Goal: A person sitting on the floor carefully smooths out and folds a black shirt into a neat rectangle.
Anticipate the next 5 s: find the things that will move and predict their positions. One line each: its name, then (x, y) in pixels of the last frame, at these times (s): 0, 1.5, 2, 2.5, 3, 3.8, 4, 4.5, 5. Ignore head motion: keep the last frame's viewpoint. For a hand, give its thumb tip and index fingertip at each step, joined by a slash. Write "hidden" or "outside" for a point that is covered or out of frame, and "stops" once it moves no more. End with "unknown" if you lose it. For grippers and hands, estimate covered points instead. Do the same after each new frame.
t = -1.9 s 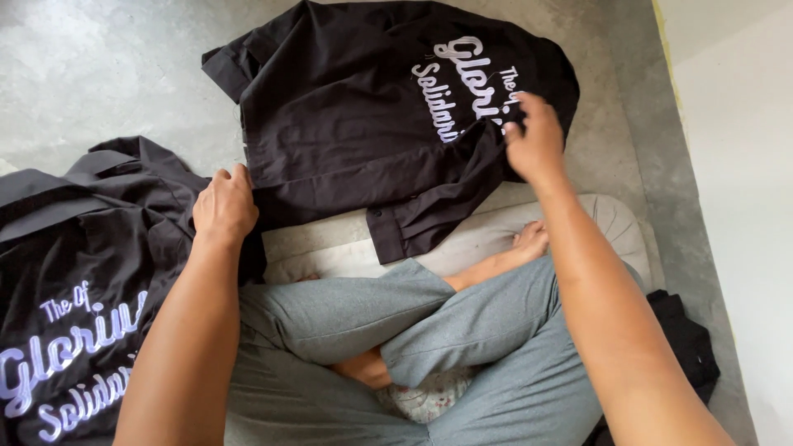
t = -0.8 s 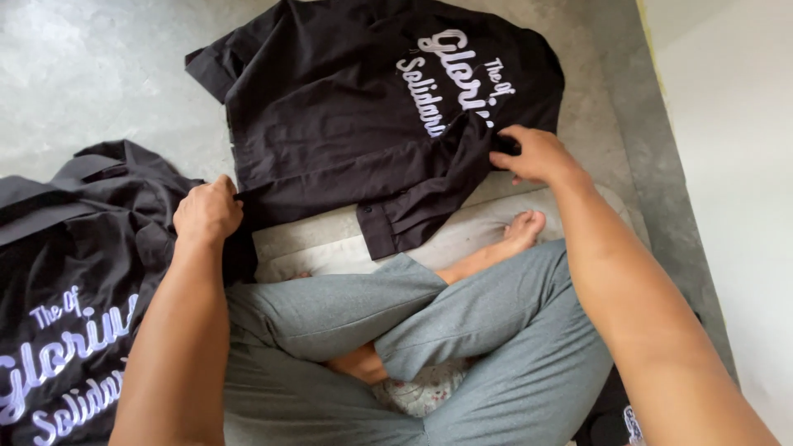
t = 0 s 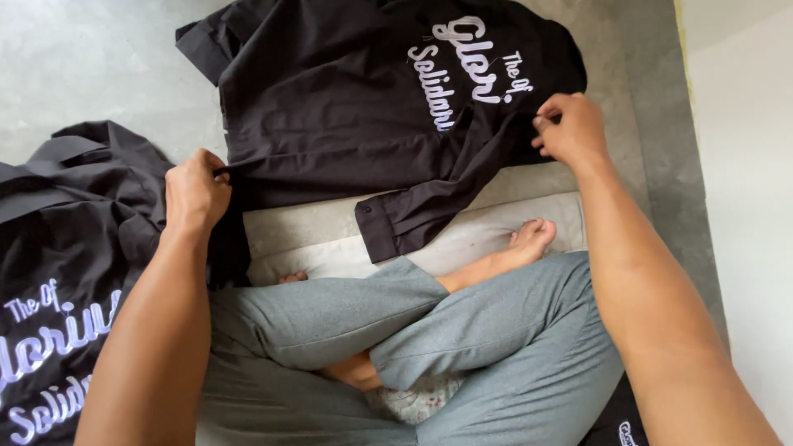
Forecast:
left hand: (224, 176)/(221, 172) (354, 231)/(346, 185) (383, 239)/(367, 215) (384, 254)/(367, 225) (312, 162)/(331, 159) (305, 188)/(293, 175) (280, 144)/(272, 135) (289, 158)/(256, 142) (277, 175)/(264, 163)
right hand: (546, 118)/(543, 114) (517, 137)/(510, 109) (529, 116)/(528, 89) (546, 111)/(536, 101) (547, 111)/(539, 107) (525, 133)/(520, 129) (528, 136)/(526, 139) (540, 135)/(546, 129) (525, 147)/(536, 128)

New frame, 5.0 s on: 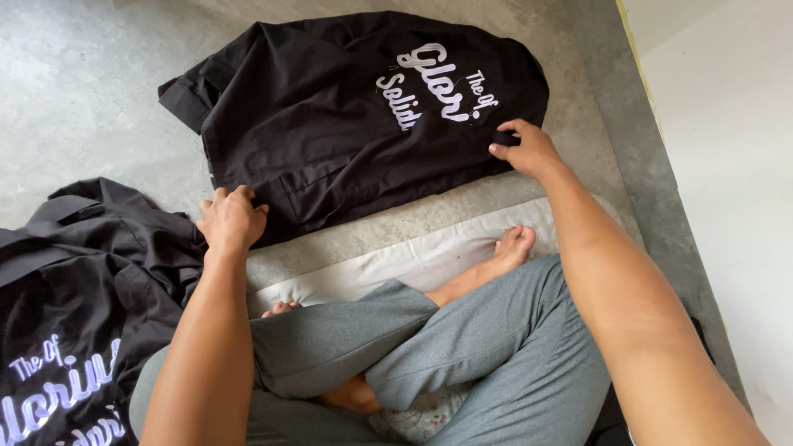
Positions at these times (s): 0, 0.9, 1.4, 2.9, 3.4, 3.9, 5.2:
black long-sleeved shirt with white lettering: (365, 123) (373, 145) (375, 135) (381, 139) (381, 143) (381, 141) (379, 131)
left hand: (264, 209)/(251, 199) (268, 223)/(264, 213) (262, 200)/(256, 191) (236, 251)/(212, 233) (257, 264)/(219, 245) (257, 238)/(211, 230) (257, 241)/(225, 227)
right hand: (494, 152)/(502, 133) (513, 163)/(512, 149) (510, 143)/(510, 134) (549, 164)/(553, 167) (552, 159)/(558, 154) (481, 202)/(481, 209) (532, 155)/(548, 128)

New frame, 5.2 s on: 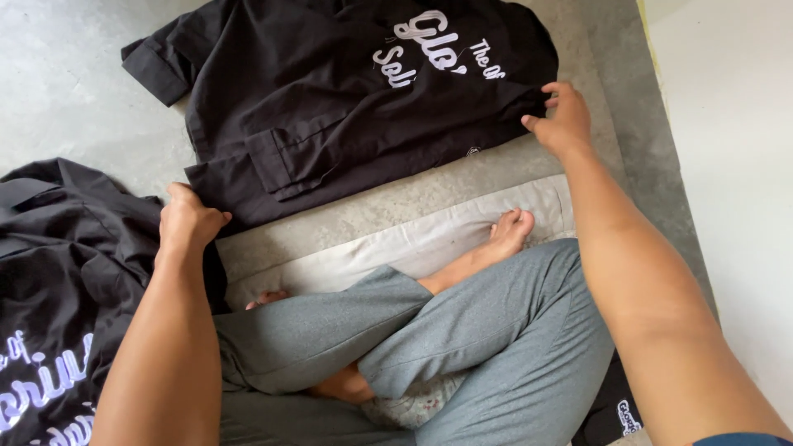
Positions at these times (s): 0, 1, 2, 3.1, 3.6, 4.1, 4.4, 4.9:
left hand: (228, 217)/(191, 201) (231, 242)/(192, 218) (275, 229)/(260, 223) (284, 230)/(255, 221) stops
right hand: (525, 124)/(544, 94) (542, 117)/(552, 104) (412, 169)/(426, 161) (461, 152)/(468, 145) (541, 128)/(549, 120) (536, 113)/(551, 117) (564, 106)/(571, 111) (555, 115)/(556, 115)

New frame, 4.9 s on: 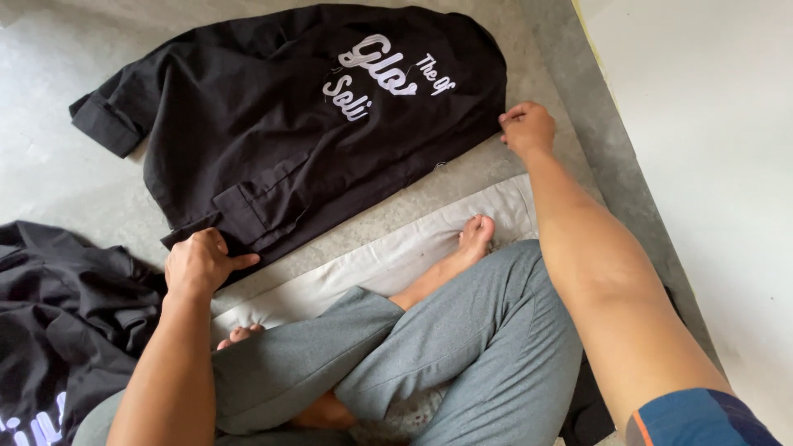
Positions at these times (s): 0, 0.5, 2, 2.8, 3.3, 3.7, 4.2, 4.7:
left hand: (254, 261)/(224, 255) (254, 262)/(223, 255) (235, 227)/(220, 239) (166, 231)/(163, 233) (196, 246)/(181, 244) (197, 243)/(188, 246) (202, 238)/(178, 239) (203, 235)/(175, 233)
right hand: (509, 118)/(510, 119) (466, 129)/(473, 129) (435, 171)/(436, 168) (474, 144)/(471, 156) (482, 142)/(484, 153) (486, 139)/(488, 151) (492, 133)/(493, 142) (485, 112)/(490, 111)

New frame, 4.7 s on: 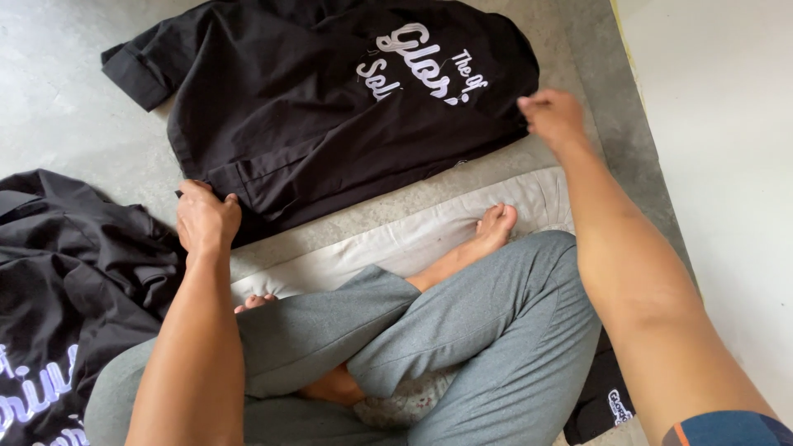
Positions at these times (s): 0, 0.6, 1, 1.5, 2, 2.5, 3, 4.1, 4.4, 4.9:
black long-sleeved shirt with white lettering: (344, 105) (337, 99) (342, 97) (345, 97) (343, 111) (344, 128) (342, 119) (354, 120) (346, 106) (348, 110)
left hand: (230, 197)/(203, 192) (278, 170)/(261, 145) (290, 175)/(257, 142) (293, 178)/(259, 145) (287, 192)/(255, 160) (280, 194)/(230, 152) (292, 202)/(236, 153) (189, 56)/(162, 75) (151, 37)/(142, 34) (156, 56)/(152, 45)
right hand: (513, 102)/(517, 101) (380, 165)/(376, 116) (407, 146)/(417, 98) (437, 143)/(445, 99) (439, 138)/(448, 112) (439, 115)/(456, 82) (472, 101)/(480, 75) outside outside outside

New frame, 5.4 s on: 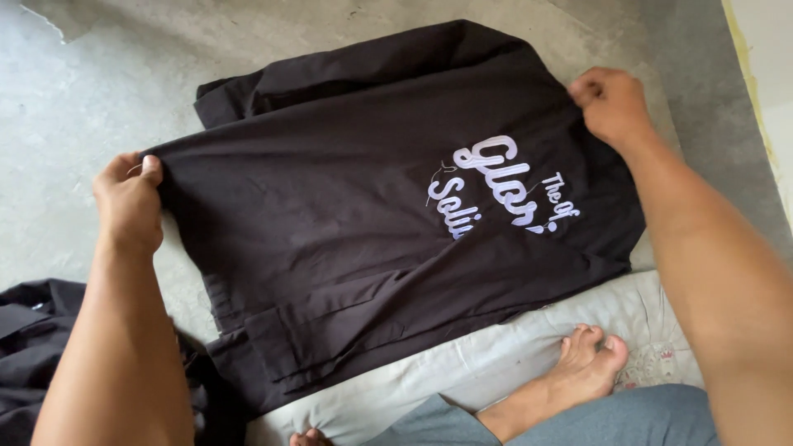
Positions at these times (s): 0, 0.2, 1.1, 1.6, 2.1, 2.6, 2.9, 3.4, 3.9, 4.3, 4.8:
black long-sleeved shirt with white lettering: (394, 217) (394, 218) (381, 212) (380, 216) (377, 213) (381, 230) (376, 240) (400, 266) (385, 273) (393, 289) (391, 295)
left hand: (146, 161)/(151, 161) (148, 157)/(141, 154) (135, 155)/(127, 153) (142, 154)/(131, 154) (108, 143)/(128, 178) (145, 162)/(140, 159) (139, 189)/(133, 172) (140, 286)/(140, 274) (168, 303)/(165, 282) (161, 305)/(153, 270) (163, 297)/(153, 264)
right hand: (580, 90)/(576, 94) (570, 102)/(570, 100) (424, 31)/(418, 11) (543, 33)/(535, 23) (427, 18)/outside (509, 23)/outside (525, 166)/(516, 145) (582, 203)/(570, 192) (563, 186)/(565, 173) (539, 223)/(526, 190) (535, 225)/(530, 195)

